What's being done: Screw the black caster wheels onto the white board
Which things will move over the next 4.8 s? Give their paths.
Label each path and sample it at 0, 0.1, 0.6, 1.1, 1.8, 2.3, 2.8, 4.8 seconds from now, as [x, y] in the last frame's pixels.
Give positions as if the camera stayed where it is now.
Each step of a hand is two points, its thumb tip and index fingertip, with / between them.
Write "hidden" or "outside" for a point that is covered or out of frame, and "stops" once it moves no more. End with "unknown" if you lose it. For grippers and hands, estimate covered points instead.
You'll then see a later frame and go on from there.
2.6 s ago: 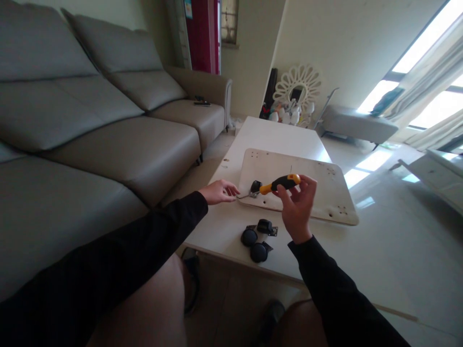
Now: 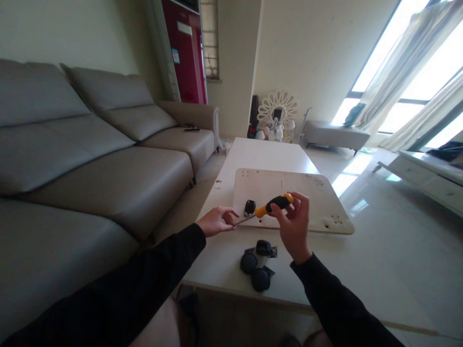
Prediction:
yellow and black screwdriver: [268, 208] [268, 208] [268, 204] [272, 200] [268, 190] [255, 197] [254, 198] [248, 200]
small metal screw: [234, 226] [235, 225] [237, 225] [244, 216] [244, 215] hidden hidden hidden
left hand: [236, 230]/[239, 220] [237, 231]/[239, 220] [239, 231]/[240, 219] [235, 228]/[240, 216] [228, 219]/[233, 211] [242, 217]/[246, 212] [233, 212]/[238, 208] [257, 212]/[253, 206]
right hand: [271, 205]/[288, 196] [272, 204]/[289, 194] [274, 205]/[288, 191] [273, 203]/[289, 188] [269, 193]/[282, 175] [257, 198]/[262, 181] [254, 201]/[255, 185] unknown

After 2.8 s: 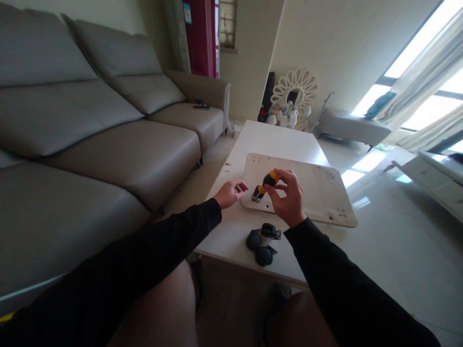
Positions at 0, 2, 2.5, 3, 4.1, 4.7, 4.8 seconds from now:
yellow and black screwdriver: [267, 183] [259, 185] [259, 183] [258, 186] [273, 183] stops
left hand: [242, 194]/[247, 191] [267, 196]/[263, 191] [265, 195]/[265, 192] [263, 198]/[265, 195] [242, 192]/[245, 177] [239, 194]/[243, 180] [238, 194]/[243, 180]

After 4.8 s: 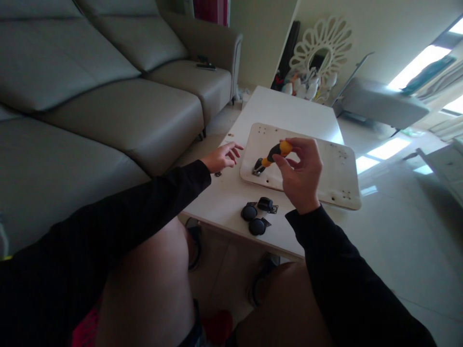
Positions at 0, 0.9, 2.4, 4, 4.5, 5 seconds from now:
left hand: [237, 166]/[243, 152] [236, 165]/[244, 151] [237, 166]/[245, 152] [277, 162]/[270, 160] [278, 164]/[268, 160] [273, 159]/[273, 161]
right hand: [274, 158]/[284, 143] [272, 159]/[282, 144] [267, 161]/[275, 145] unknown

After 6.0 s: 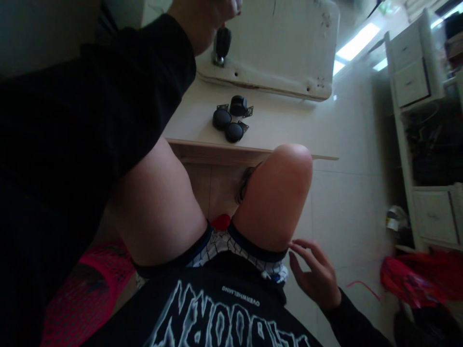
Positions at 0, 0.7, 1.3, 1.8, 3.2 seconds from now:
left hand: [224, 6]/[238, 17] [237, 9]/[236, 1] [243, 21]/outside [239, 27]/[236, 8] [228, 36]/[229, 16]
right hand: [296, 254]/[288, 247] outside outside outside outside

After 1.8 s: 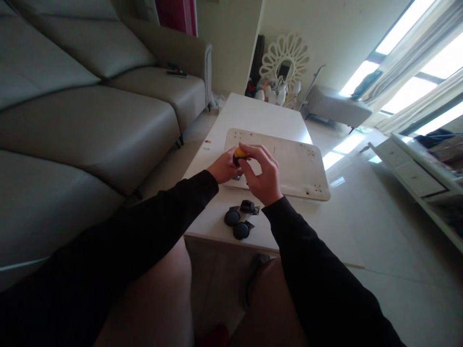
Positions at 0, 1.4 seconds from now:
right hand: [243, 160]/[238, 147] [243, 158]/[245, 157]

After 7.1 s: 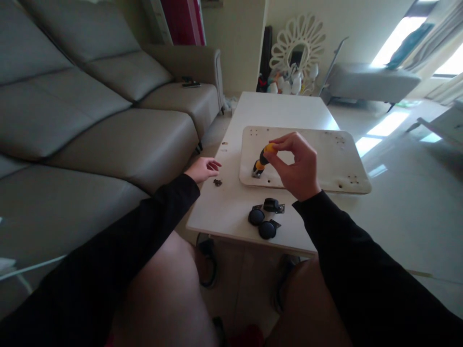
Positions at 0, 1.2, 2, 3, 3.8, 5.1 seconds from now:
small metal screw: hidden hidden [213, 181] [249, 176] [254, 178] [253, 180]
left hand: [219, 175]/[220, 169] [215, 185]/[213, 181] [211, 185]/[211, 184] [244, 178]/[248, 178] [251, 182]/[254, 180] [252, 185]/[253, 183]
right hand: [266, 154]/[273, 153] [271, 159]/[271, 148] [270, 159]/[272, 147] [268, 158]/[274, 140] [271, 155]/[279, 136] [265, 161]/[263, 142]

